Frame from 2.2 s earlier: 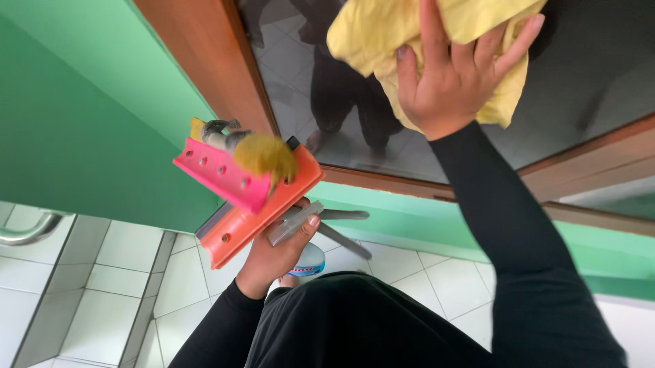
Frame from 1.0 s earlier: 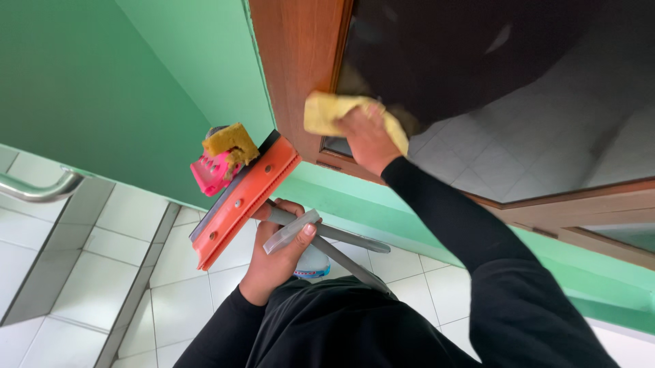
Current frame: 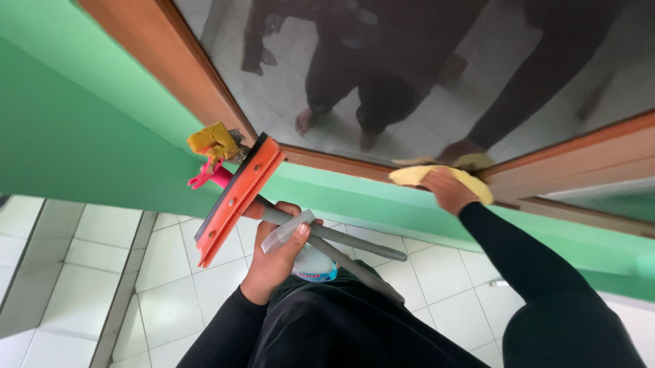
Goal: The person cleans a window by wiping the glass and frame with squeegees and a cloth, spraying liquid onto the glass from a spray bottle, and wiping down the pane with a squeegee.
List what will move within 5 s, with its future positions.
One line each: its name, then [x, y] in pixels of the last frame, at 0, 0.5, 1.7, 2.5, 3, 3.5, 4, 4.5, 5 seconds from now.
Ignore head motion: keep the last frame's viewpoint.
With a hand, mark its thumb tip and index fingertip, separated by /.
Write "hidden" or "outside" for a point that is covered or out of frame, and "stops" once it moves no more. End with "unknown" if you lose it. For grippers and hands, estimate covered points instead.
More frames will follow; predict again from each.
yellow cloth: [440, 176] [332, 145] [277, 124] [318, 67] [566, 168] [372, 38] outside outside [594, 128]
orange squeegee: [244, 201] [234, 204] [211, 183] [246, 186] [237, 191] [261, 182] [253, 190] [254, 180] [272, 170]
pink squeegee with yellow sponge: [212, 167] [199, 168] [176, 138] [217, 137] [202, 143] [231, 131] [219, 144] [223, 132] [248, 120]
clear spray bottle: [307, 256] [301, 253] [279, 241] [311, 249] [307, 253] [327, 244] [325, 246] [325, 239] [339, 239]
left hand: [307, 227]/[304, 221] [303, 224]/[293, 219] [279, 225]/[272, 219] [311, 232]/[304, 220] [304, 236]/[297, 222] [327, 225]/[318, 214] [323, 226]/[315, 215] [326, 220]/[312, 207] [337, 217]/[323, 202]
right hand: [434, 186]/[423, 178] [313, 157]/[296, 143] [283, 138]/[277, 130] [311, 107]/[338, 81] [564, 172]/[588, 184] [364, 67]/[371, 46] outside [398, 5]/outside outside

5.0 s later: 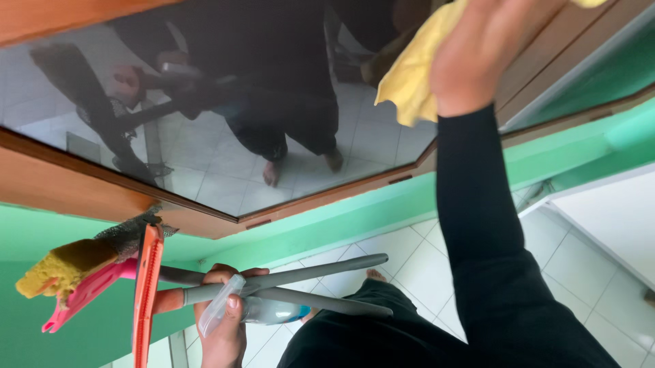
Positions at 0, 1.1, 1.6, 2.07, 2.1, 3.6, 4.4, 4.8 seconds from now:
yellow cloth: [420, 66] [465, 81] [403, 172] [415, 95] [417, 86] [278, 165] [191, 148] [271, 199]
orange squeegee: [150, 298] [194, 289] [193, 299] [175, 300] [174, 300] [166, 334] [165, 352] [156, 367]
pink squeegee with yellow sponge: [94, 278] [146, 267] [139, 285] [122, 281] [119, 280] [107, 329] [102, 367] outside
clear spray bottle: [261, 310] [290, 307] [284, 327] [277, 315] [277, 314] [262, 331] [255, 331] [249, 345]
left hand: [236, 298]/[236, 282] [277, 302]/[271, 287] [272, 316]/[268, 305] [259, 312]/[255, 296] [257, 311]/[254, 295] [241, 325]/[244, 306] [236, 328]/[244, 318] [226, 340]/[236, 330]
right hand: [481, 4]/outside [417, 42]/[429, 8] [393, 170]/[409, 170] [347, 62]/[371, 28] [337, 50]/[362, 13] [241, 206]/[219, 191] [206, 108]/[199, 79] [288, 200]/[269, 192]

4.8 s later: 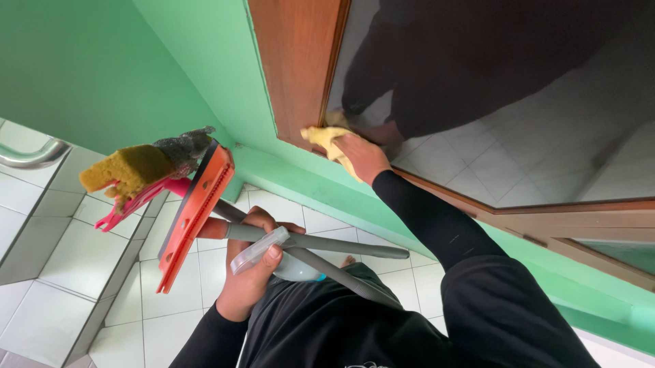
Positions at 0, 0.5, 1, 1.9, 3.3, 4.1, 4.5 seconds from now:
yellow cloth: [333, 143] [479, 61] [376, 160] [411, 172] [300, 304] [271, 208] [250, 168]
orange squeegee: [199, 220] [221, 200] [223, 191] [226, 192] [115, 291] [193, 157] [194, 155]
pink squeegee with yellow sponge: [143, 192] [161, 171] [151, 172] [160, 178] [95, 254] [44, 269] [110, 234]
clear spray bottle: [287, 263] [298, 250] [296, 245] [295, 241] [185, 327] [159, 281] [189, 252]
left hand: [279, 246]/[274, 240] [292, 236]/[288, 223] [290, 231]/[282, 220] [287, 228]/[278, 221] [186, 310]/[194, 285] [160, 264]/[159, 264] [198, 240]/[192, 238]
right hand: [345, 156]/[336, 136] [557, 56]/outside [399, 174]/[388, 157] [430, 190]/[424, 171] [282, 307]/[290, 298] [251, 184]/[250, 194] [232, 161]/[239, 169]

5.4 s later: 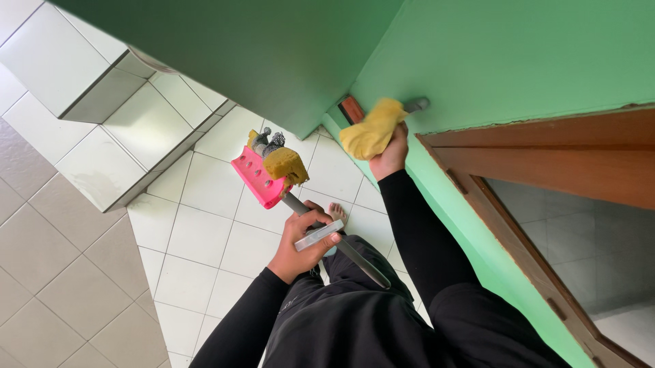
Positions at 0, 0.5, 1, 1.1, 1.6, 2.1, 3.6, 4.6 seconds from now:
yellow cloth: [372, 130] [374, 130] [369, 138] [373, 142] [392, 153] [376, 64] [352, 68] [352, 68]
pink squeegee with yellow sponge: [264, 178] [257, 178] [250, 177] [247, 178] [244, 177] [234, 188] [366, 217] outside
clear spray bottle: [322, 242] [319, 240] [315, 240] [313, 240] [309, 237] [303, 242] [399, 302] outside
left hand: [340, 238]/[332, 227] [337, 235]/[328, 226] [331, 234]/[321, 225] [330, 233]/[319, 225] [326, 228]/[316, 222] [320, 232]/[310, 227] [430, 302]/[424, 285] outside
right hand: [397, 121]/[392, 111] [397, 121]/[389, 103] [394, 127]/[385, 113] [402, 137]/[388, 119] [411, 150]/[411, 132] [391, 64]/[391, 53] [371, 299]/[406, 291] outside

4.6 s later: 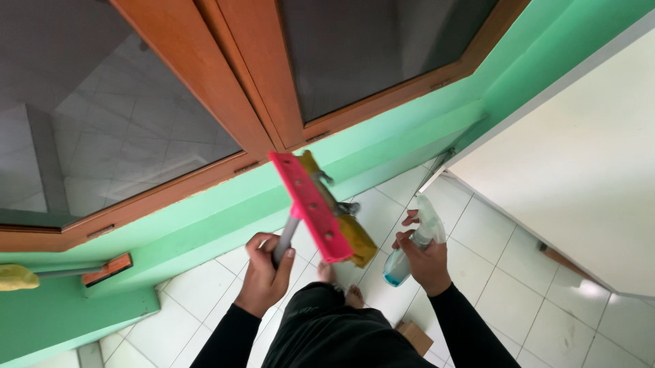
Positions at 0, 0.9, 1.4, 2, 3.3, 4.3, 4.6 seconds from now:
pink squeegee with yellow sponge: [311, 208] [423, 114] [484, 78] [469, 39] [530, 79] [522, 68] [538, 75]
clear spray bottle: [411, 245] [392, 204] [448, 158] [399, 149] [343, 34] [314, 138] [331, 72]
left hand: [291, 251]/[274, 236] [412, 222]/[405, 170] [467, 159]/[448, 140] [406, 149]/[395, 127] [373, 2]/[352, 33] [318, 111]/[312, 128] [339, 39]/[333, 64]
right hand: [400, 235]/[408, 213] [395, 208]/[402, 192] [476, 152]/[468, 145] [429, 91]/[417, 97] [495, 106]/[488, 109] [493, 101]/[484, 105] [507, 105]/[498, 109]

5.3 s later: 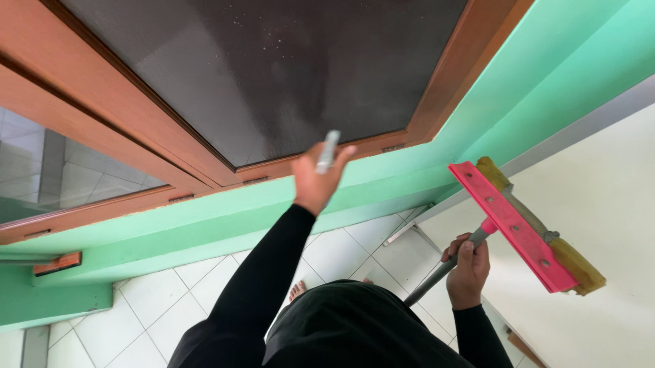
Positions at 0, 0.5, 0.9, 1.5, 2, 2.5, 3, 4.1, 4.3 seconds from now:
pink squeegee with yellow sponge: [509, 225] [490, 214] [490, 216] [466, 204] [458, 206] [433, 188] [265, 74] [241, 23] [267, 136]
clear spray bottle: [326, 158] [212, 126] [345, 97] [235, 213] [303, 185] [144, 159] [194, 256] [139, 266] [146, 250]
left hand: [352, 151]/[338, 159] [231, 94]/[220, 118] [376, 85]/[352, 103] [245, 189]/[241, 209] [320, 168]/[312, 182] [145, 121]/[148, 150] [198, 226]/[199, 235] [146, 240]/[151, 250] [145, 221]/[154, 232]
right hand: [468, 241]/[459, 240] [453, 231]/[446, 223] [462, 241]/[452, 240] [451, 235]/[441, 238] [443, 236]/[432, 239] [419, 224]/[410, 228] [280, 129]/[272, 137] [245, 91]/[243, 107] [274, 167]/[275, 174]

